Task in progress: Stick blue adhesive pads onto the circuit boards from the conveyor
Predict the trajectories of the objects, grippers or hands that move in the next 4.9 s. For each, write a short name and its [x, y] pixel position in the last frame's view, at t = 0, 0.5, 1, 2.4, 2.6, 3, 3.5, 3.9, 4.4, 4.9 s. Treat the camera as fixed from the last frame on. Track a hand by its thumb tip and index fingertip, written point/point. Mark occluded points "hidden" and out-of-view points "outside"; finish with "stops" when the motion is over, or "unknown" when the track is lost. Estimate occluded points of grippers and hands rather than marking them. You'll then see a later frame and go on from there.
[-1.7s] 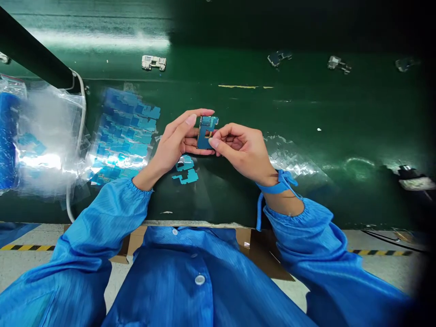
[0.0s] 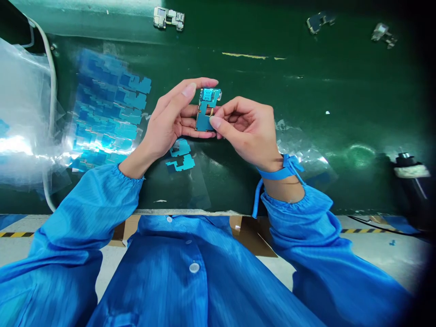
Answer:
small circuit board: [207, 109] [207, 109] [207, 110] [185, 115] [183, 114] [183, 114] [180, 115] [178, 111] [176, 107] [181, 116]
blue adhesive pad: [206, 110] [206, 110] [206, 111] [185, 116] [183, 115] [183, 115] [180, 116] [178, 112] [175, 108] [181, 117]
left hand: [200, 82]/[215, 85] [201, 82]/[216, 85] [200, 82]/[216, 85] [213, 122]/[209, 80] [212, 123]/[211, 79] [213, 122]/[211, 79] [210, 105]/[207, 84] [213, 117]/[202, 79] [222, 118]/[201, 76] [216, 99]/[214, 84]
right hand: [206, 120]/[217, 123] [206, 118]/[217, 123] [206, 120]/[217, 124] [211, 123]/[218, 124] [213, 120]/[219, 122] [215, 120]/[220, 123] [216, 121]/[220, 125] [220, 113]/[224, 115] [214, 109]/[213, 120] [210, 112]/[215, 127]

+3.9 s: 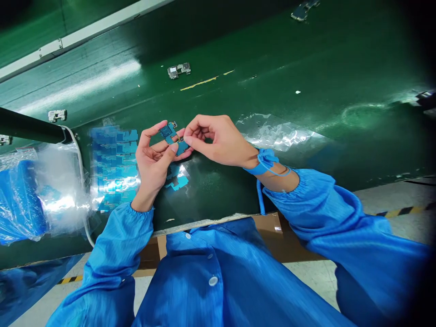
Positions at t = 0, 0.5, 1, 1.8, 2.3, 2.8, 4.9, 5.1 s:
small circuit board: [174, 138] [167, 137] [173, 142] [172, 148] [165, 144] [185, 60] stops
blue adhesive pad: [174, 139] [166, 138] [173, 143] [172, 149] [165, 144] [185, 60] stops
small circuit board: [4, 140] [4, 140] [4, 140] [4, 140] [4, 140] [4, 140] outside outside
left hand: [179, 148]/[164, 125] [183, 148]/[163, 123] [174, 137]/[176, 123] [177, 137]/[180, 135] [167, 137]/[173, 123] [144, 127]/[159, 126] outside unknown
right hand: [184, 142]/[189, 142] [176, 143]/[184, 147] [176, 144]/[189, 150] [178, 151]/[191, 154] [176, 148]/[182, 152] [166, 92]/[169, 93] [172, 177]/[159, 160] [181, 188]/[164, 176]

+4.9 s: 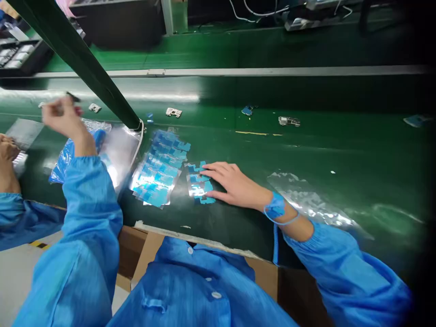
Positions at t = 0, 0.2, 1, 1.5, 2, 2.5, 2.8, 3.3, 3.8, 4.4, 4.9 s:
small circuit board: [72, 97] [104, 108] [225, 151] [214, 151] [211, 152] [207, 152] [210, 155] [220, 162] stops
blue adhesive pad: hidden hidden [214, 208] [229, 152] [227, 154] [222, 158] [224, 160] [224, 164] stops
right hand: [206, 190]/[200, 172] [206, 203]/[197, 186] [226, 204]/[224, 208] [231, 160]/[235, 161] [233, 161]/[234, 162] [229, 164]/[231, 164] [230, 166]/[233, 169] [226, 170]/[230, 171] stops

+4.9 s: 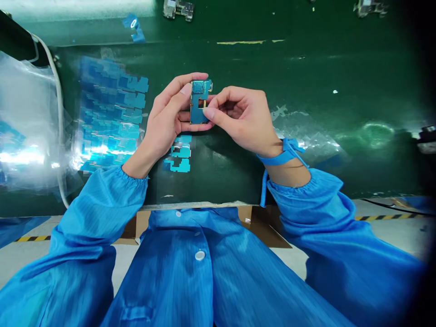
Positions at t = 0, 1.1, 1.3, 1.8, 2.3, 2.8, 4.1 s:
small circuit board: [200, 102] [200, 102] [201, 103] [200, 103] [201, 102] [201, 103] [197, 89]
blue adhesive pad: [199, 103] [199, 103] [199, 103] [200, 104] [199, 103] [200, 104] [195, 89]
left hand: [204, 83]/[206, 78] [195, 88]/[206, 79] [196, 85]/[207, 79] [196, 85]/[208, 79] [186, 72]/[208, 79] [186, 80]/[207, 79] [209, 106]/[197, 60]
right hand: [203, 113]/[211, 113] [208, 113]/[209, 115] [208, 114]/[209, 115] [207, 113]/[210, 115] [201, 115]/[211, 115] [202, 116]/[213, 114] [225, 87]/[219, 95]

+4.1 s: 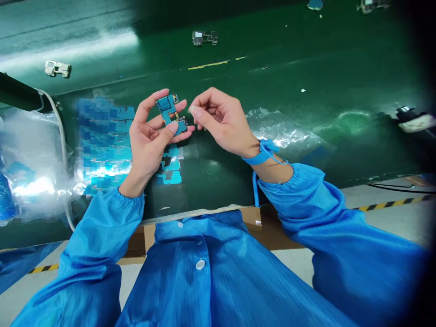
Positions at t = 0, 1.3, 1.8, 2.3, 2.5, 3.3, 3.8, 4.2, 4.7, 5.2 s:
small circuit board: [172, 114] outside stops
blue adhesive pad: [170, 114] outside stops
small circuit board: hidden outside outside outside outside [174, 103] [175, 103] [176, 104] [154, 104] [165, 113]
blue adhesive pad: hidden [168, 181] [168, 181] [168, 181] [168, 181] [168, 181] [165, 173] [165, 157] [169, 100] [168, 107]
left hand: [179, 128]/[167, 94] outside unknown
right hand: [188, 113]/[192, 115] [169, 118]/[170, 118] [177, 120]/[179, 122] [178, 122]/[179, 121] [176, 129]/[175, 128] [181, 181]/[167, 165] [180, 169]/[164, 164] [178, 169]/[169, 165] [183, 117]/[176, 92] [179, 139]/[174, 90]

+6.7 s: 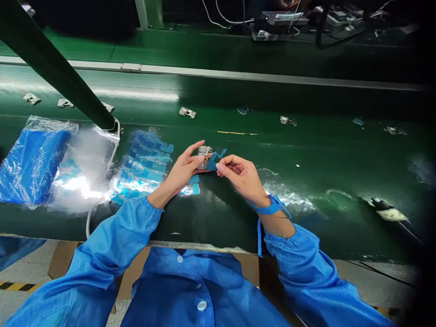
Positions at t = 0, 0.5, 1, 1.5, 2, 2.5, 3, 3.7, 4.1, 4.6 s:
small circuit board: [204, 157] [208, 162] [210, 167] [210, 168] [210, 168] [210, 167] [211, 168] [211, 168] [213, 166] [211, 160]
blue adhesive pad: [215, 161] [213, 163] [210, 168] [209, 169] [209, 169] [210, 168] [210, 168] [210, 168] [211, 166] [210, 160]
left hand: [207, 154]/[206, 142] [214, 162]/[213, 150] [209, 153]/[217, 156] [208, 153]/[218, 155] [207, 152]/[217, 155] [209, 152]/[216, 156] [208, 152]/[217, 155] [211, 154]/[217, 156] [220, 172]/[218, 153] [220, 168]/[211, 146]
right hand: [214, 169]/[220, 169] [213, 170]/[219, 171] [211, 175]/[216, 177] [210, 176]/[216, 178] [211, 175]/[217, 177] [211, 175]/[217, 177] [212, 174]/[218, 177] [212, 174]/[218, 177] [214, 174]/[220, 177] [224, 162]/[225, 161]

